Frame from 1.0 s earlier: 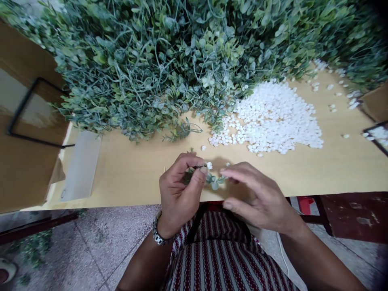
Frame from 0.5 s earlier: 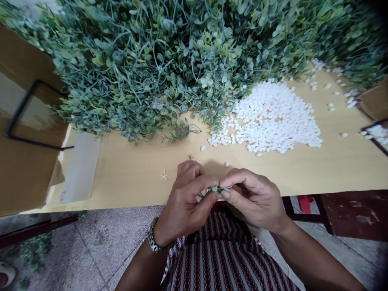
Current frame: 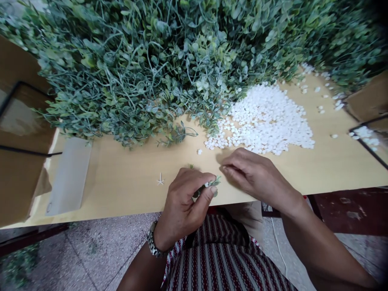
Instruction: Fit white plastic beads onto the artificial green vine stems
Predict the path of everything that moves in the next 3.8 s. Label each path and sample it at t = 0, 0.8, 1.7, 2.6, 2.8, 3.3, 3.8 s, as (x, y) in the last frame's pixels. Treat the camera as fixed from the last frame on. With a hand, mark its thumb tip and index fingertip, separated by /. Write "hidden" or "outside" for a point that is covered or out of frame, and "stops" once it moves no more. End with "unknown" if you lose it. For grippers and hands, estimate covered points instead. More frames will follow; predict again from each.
green vine sprig: (209, 185) (207, 192) (208, 196) (208, 197) (208, 196) (211, 186) (217, 187)
white plastic bead: (223, 167) (230, 188) (228, 190) (223, 191) (224, 191) (224, 191) (230, 190)
left hand: (214, 189)/(221, 182) (219, 190)/(227, 193) (219, 192)/(230, 192) (212, 191)/(219, 199) (214, 191)/(219, 198) (217, 191)/(220, 201) (222, 192)/(229, 196)
right hand: (229, 167)/(224, 168) (230, 187)/(225, 186) (228, 187)/(224, 187) (224, 188)/(222, 189) (223, 188)/(222, 189) (222, 189)/(226, 189) (228, 187)/(229, 187)

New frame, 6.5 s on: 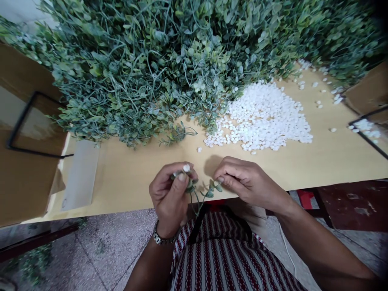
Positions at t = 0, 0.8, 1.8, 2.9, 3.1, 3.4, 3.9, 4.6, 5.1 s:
green vine sprig: (199, 190) (176, 172) (198, 174) (195, 177) (195, 178) (195, 179) (194, 178) stops
white plastic bead: (253, 153) (253, 153) (254, 162) (229, 183) (230, 186) (229, 186) (227, 187) (225, 184) (226, 184)
left hand: (185, 173)/(187, 164) (216, 177)/(218, 187) (214, 178)/(221, 180) (216, 181)/(225, 184) (216, 182)/(225, 186) (215, 183)/(225, 187) (215, 184)/(223, 189) (215, 182)/(222, 187) (215, 182)/(221, 186)
right hand: (219, 177)/(216, 182) (239, 173)/(229, 171) (256, 165)/(250, 165) (229, 183)/(232, 181) (230, 184)/(232, 183) (230, 185)/(231, 184) (226, 186)/(228, 186) (228, 183)/(225, 184) (229, 186)/(224, 184)

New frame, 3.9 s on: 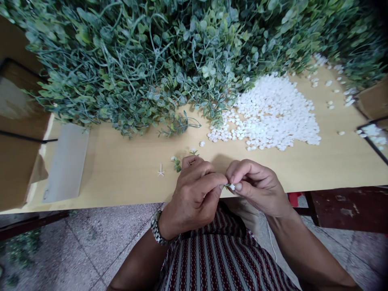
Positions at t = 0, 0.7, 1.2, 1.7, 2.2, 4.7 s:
right hand: (232, 185)/(235, 186) (233, 182)/(232, 184) (233, 185)/(230, 183) (231, 184)/(231, 184) (229, 185)/(229, 185) (195, 119)/(191, 122)

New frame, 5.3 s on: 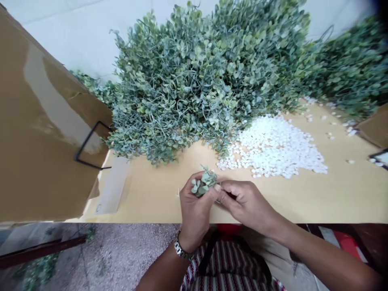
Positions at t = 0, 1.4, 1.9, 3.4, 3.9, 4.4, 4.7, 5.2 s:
green vine sprig: (205, 182) (202, 187) (214, 188) (221, 196) (222, 198) stops
white plastic bead: hidden (229, 177) hidden (243, 198) (243, 198) (242, 199) stops
left hand: (220, 187)/(213, 176) (213, 187)/(213, 188) (222, 190)/(223, 191) (237, 198)/(241, 199) (237, 199)/(241, 199) (237, 200)/(241, 201) (235, 198)/(238, 200) (240, 201)/(240, 202)
right hand: (215, 191)/(224, 206) (230, 178)/(230, 180) (243, 182)/(242, 188) (244, 197)/(244, 194) (244, 198)/(244, 196) (243, 198)/(242, 197) (240, 197)/(239, 196) (240, 201)/(239, 199)

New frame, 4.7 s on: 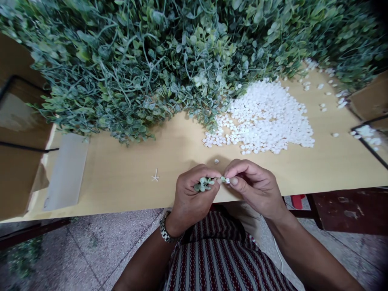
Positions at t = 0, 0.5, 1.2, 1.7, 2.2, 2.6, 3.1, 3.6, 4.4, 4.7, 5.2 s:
green vine sprig: (206, 184) (207, 187) (209, 191) (209, 192) (211, 182) (212, 180) (223, 183) (215, 182) (212, 183) (211, 183) (208, 179)
left hand: (222, 180)/(226, 183) (227, 184)/(227, 185) (219, 187)/(231, 185) (219, 187)/(230, 186) (218, 185)/(220, 172) (215, 177)/(218, 177) (226, 187)/(229, 189) (222, 178)/(225, 180) (217, 184)/(221, 188) (217, 183)/(222, 186) (213, 180)/(216, 183)
right hand: (228, 179)/(226, 179) (228, 184)/(226, 181) (225, 187)/(227, 185) (225, 190)/(228, 187) (228, 178)/(232, 179) (242, 185)/(241, 187) (232, 174)/(224, 176) (233, 177)/(232, 181) (228, 181)/(226, 186) (230, 176)/(226, 180) (218, 160)/(218, 166)

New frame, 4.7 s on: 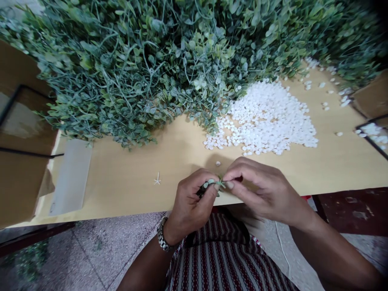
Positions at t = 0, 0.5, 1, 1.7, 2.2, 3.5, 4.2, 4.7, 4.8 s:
green vine sprig: (213, 185) (210, 181) (212, 183) (209, 185) (208, 187) (211, 183) (223, 179) (220, 182) (221, 183)
white plastic bead: (218, 163) (216, 162) (228, 181) (227, 184) (224, 186) (227, 185) (238, 185) (235, 187) (236, 188)
white plastic bead: hidden hidden hidden hidden hidden hidden (256, 152) (244, 170) (238, 175)
left hand: (219, 186)/(224, 189) (214, 182)/(218, 185) (221, 183)/(223, 186) (218, 185)/(224, 189) (217, 185)/(224, 191) (222, 188)/(221, 176) (221, 178)/(226, 176) (226, 181)/(223, 177) (226, 180)/(227, 179)
right hand: (232, 179)/(227, 183) (220, 162)/(220, 168) (228, 180)/(226, 180) (226, 183)/(225, 183) (221, 185)/(223, 185) (227, 182)/(229, 185) (261, 158)/(251, 156) (246, 171)/(242, 171) (239, 176)/(236, 176)

